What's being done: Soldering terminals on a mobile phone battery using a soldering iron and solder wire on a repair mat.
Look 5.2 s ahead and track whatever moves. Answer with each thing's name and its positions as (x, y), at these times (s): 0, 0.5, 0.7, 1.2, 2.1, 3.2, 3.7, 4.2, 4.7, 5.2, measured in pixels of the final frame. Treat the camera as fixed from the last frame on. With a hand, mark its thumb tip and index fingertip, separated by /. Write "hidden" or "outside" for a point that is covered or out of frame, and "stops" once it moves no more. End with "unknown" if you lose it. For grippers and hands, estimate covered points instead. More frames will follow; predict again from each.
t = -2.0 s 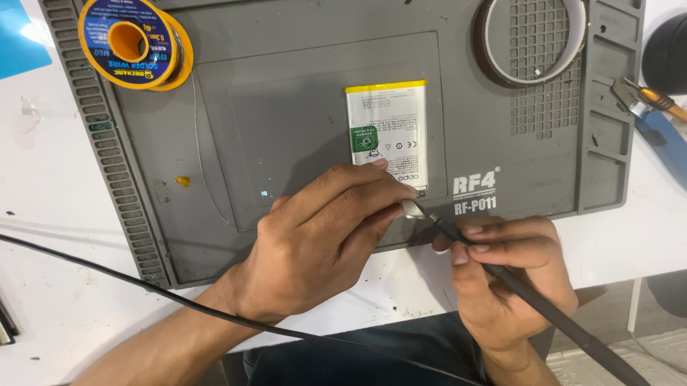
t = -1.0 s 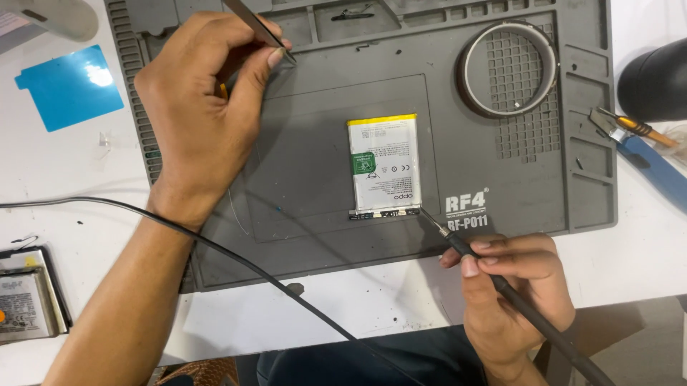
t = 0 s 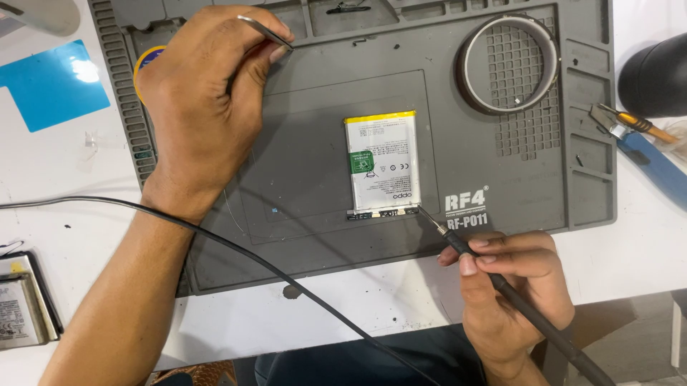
black soldering iron: (505, 288) (501, 290) (461, 290) (431, 249) stops
metal tweezers: (265, 31) (361, 182) (365, 175) (360, 170) (344, 161) (357, 171) (356, 171) (351, 167) (355, 172) (356, 171)
left hand: (270, 33)/(280, 49) (363, 186)/(373, 190) (363, 187)/(371, 182) (358, 189)/(361, 178) (357, 191)/(363, 176) (359, 190)/(364, 179) (360, 191)/(362, 179) (358, 184)/(360, 174) (363, 184)/(363, 176) (362, 185)/(364, 177)
right hand: (465, 253)/(478, 265) (470, 258)/(475, 258) (441, 243)/(421, 239) (419, 212)/(383, 196) (419, 212)/(387, 198) (411, 215)/(392, 197) stops

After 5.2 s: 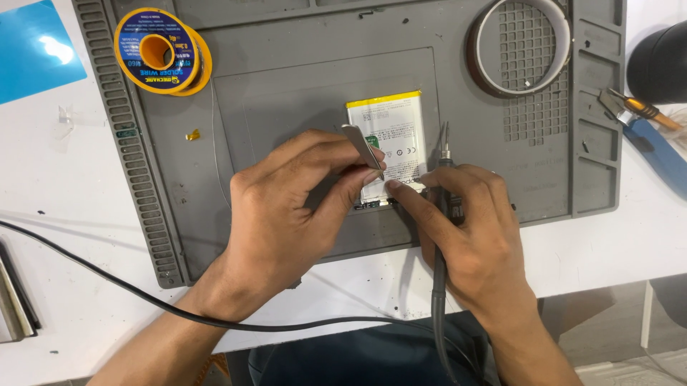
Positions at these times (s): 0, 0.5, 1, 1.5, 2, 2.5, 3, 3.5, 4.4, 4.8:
black soldering iron: (442, 238) (517, 272) (501, 282) stops
metal tweezers: (364, 150) (384, 177) (402, 186) (399, 183) (388, 173) (392, 175) (396, 180) stops
left hand: (370, 166)/(373, 158) (389, 191)/(388, 181) (399, 196)/(399, 189) (400, 195)/(400, 186) (392, 185)/(394, 178) (393, 188)/(398, 181) (395, 192)/(398, 185) (395, 195)/(396, 188) stops
right hand: (414, 200)/(397, 182) (483, 234)/(493, 242) (457, 248)/(464, 257) (453, 248)/(459, 258) stops

